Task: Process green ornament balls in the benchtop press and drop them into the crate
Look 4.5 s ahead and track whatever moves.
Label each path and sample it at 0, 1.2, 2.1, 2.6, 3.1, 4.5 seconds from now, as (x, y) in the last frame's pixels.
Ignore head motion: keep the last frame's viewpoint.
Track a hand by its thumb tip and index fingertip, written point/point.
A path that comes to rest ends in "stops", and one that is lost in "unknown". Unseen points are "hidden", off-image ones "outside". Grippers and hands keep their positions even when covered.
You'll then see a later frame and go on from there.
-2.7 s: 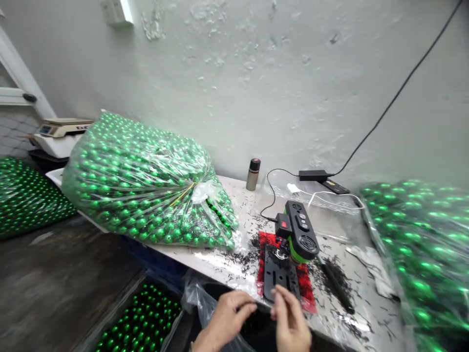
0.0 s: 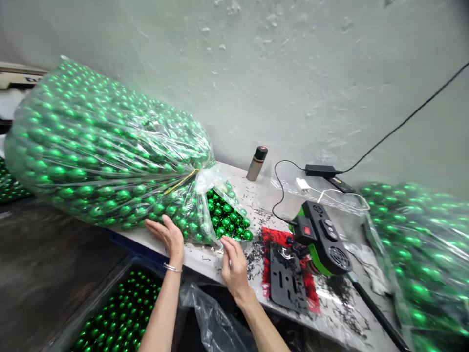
large clear bag of green balls with yellow tie: (114, 158) (113, 156) (119, 154) (131, 159) (133, 162) (136, 160)
left hand: (166, 217)/(146, 219) (224, 245)/(220, 228) (224, 246)/(218, 228) (223, 242)/(219, 225) (209, 227)/(211, 215) (226, 261)/(219, 243)

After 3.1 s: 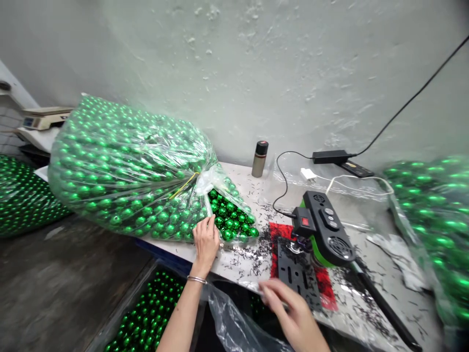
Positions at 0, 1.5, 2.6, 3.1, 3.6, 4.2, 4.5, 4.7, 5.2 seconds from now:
large clear bag of green balls with yellow tie: (139, 174) (140, 173) (207, 205) (197, 190) (154, 174) (152, 169) (153, 167) (192, 186) (192, 186)
left hand: (214, 226)/(215, 215) (232, 258)/(224, 241) (231, 244)/(207, 229) (234, 233)/(222, 221) (227, 239)/(222, 233) (224, 242)/(224, 235) (227, 227)/(231, 219) (229, 225)/(233, 216) (257, 250)/(255, 250)
right hand: (266, 296)/(260, 288) (251, 240)/(239, 235) outside unknown

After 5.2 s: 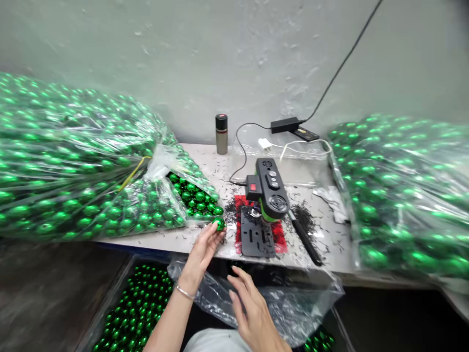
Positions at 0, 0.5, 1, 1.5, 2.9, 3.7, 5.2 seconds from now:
black press lever handle: (307, 242) (307, 242) (307, 242) (292, 260) (306, 254) (305, 256) (290, 259)
green ornament ball: (218, 224) (254, 230) (259, 232) (259, 232) hidden hidden hidden
green ornament ball: hidden hidden hidden hidden (220, 209) (226, 218) (259, 233)
left hand: (219, 222)/(219, 223) (257, 233)/(253, 224) (261, 235)/(258, 226) (262, 235)/(259, 226) (221, 211)/(221, 205) (225, 215)/(225, 214) (262, 237)/(259, 225)
right hand: (236, 295)/(228, 277) (259, 319)/(250, 300) (304, 277)/(309, 257) (289, 251)/(280, 259) (296, 237)/(290, 255) (294, 239)/(290, 256) (286, 256)/(277, 259)

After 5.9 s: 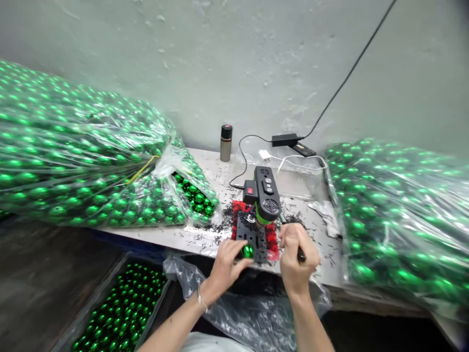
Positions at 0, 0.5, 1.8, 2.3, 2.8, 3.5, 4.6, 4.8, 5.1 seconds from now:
black press lever handle: (298, 248) (291, 253) (290, 256) (289, 258) (279, 261) (291, 256) stops
green ornament ball: hidden hidden hidden hidden hidden hidden (212, 207) (227, 221) (247, 229)
left hand: (252, 260)/(249, 242) (204, 197)/(203, 193) (253, 240)/(251, 230) (253, 240)/(252, 230) (254, 240)/(252, 230) (253, 240)/(251, 230) (216, 207)/(213, 200) (227, 218)/(228, 212) (249, 233)/(248, 224)
right hand: (288, 230)/(282, 249) (285, 236)/(278, 252) (283, 240)/(276, 255) (282, 243)/(276, 256) (276, 256)/(268, 260) (283, 242)/(276, 255) stops

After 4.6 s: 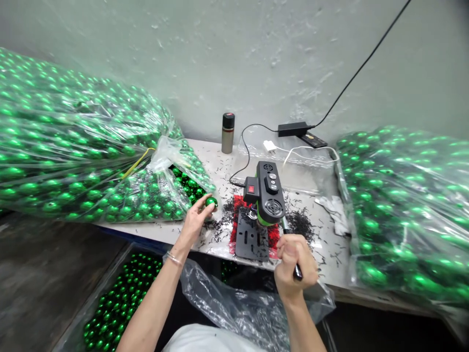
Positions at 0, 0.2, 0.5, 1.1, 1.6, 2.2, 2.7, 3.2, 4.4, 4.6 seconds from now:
black press lever handle: (295, 264) (295, 264) (293, 264) (292, 266) (282, 265) (281, 265) (299, 259) (295, 262) (291, 266) (289, 266)
green ornament ball: (211, 203) (227, 219) (248, 227) (253, 233) (254, 234) (255, 234) (239, 295) hidden hidden hidden
green ornament ball: hidden hidden hidden hidden hidden hidden hidden (214, 203) (253, 232) (253, 233)
left hand: (215, 204)/(213, 195) (227, 216)/(228, 208) (250, 231)/(250, 221) (256, 237)/(254, 227) (258, 239)/(255, 228) (258, 238)/(255, 227) (237, 251)/(234, 234) (218, 204)/(215, 202) (255, 236)/(253, 225) (255, 238)/(255, 226)
right hand: (287, 244)/(279, 260) (287, 245)/(279, 261) (286, 245)/(278, 260) (284, 248)/(277, 261) (278, 260)/(269, 263) (280, 257)/(270, 264) (292, 239)/(284, 258) (288, 243)/(281, 261) (285, 248)/(276, 263) (282, 250)/(275, 264)

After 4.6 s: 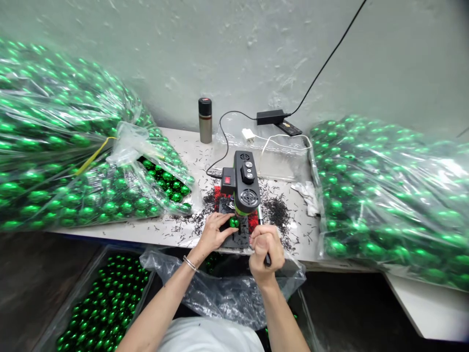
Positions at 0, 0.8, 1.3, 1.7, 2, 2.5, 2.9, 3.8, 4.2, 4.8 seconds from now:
green ornament ball: (234, 223) (235, 223) (234, 223) (235, 223) (235, 224) (235, 224) (235, 224) (224, 272) hidden hidden
left hand: (236, 227)/(236, 216) (235, 227)/(236, 216) (234, 227)/(235, 216) (234, 227)/(235, 217) (235, 227)/(235, 217) (235, 228)/(236, 217) (235, 228)/(235, 217) (227, 283)/(233, 259) (185, 197)/(187, 192) (178, 185)/(181, 181)
right hand: (259, 237)/(253, 251) (260, 236)/(254, 250) (258, 239)/(252, 251) (256, 242)/(248, 251) (256, 243)/(249, 252) (255, 245)/(248, 252) (256, 247)/(247, 251) (264, 230)/(257, 246) (263, 231)/(256, 246) (261, 233)/(255, 249)

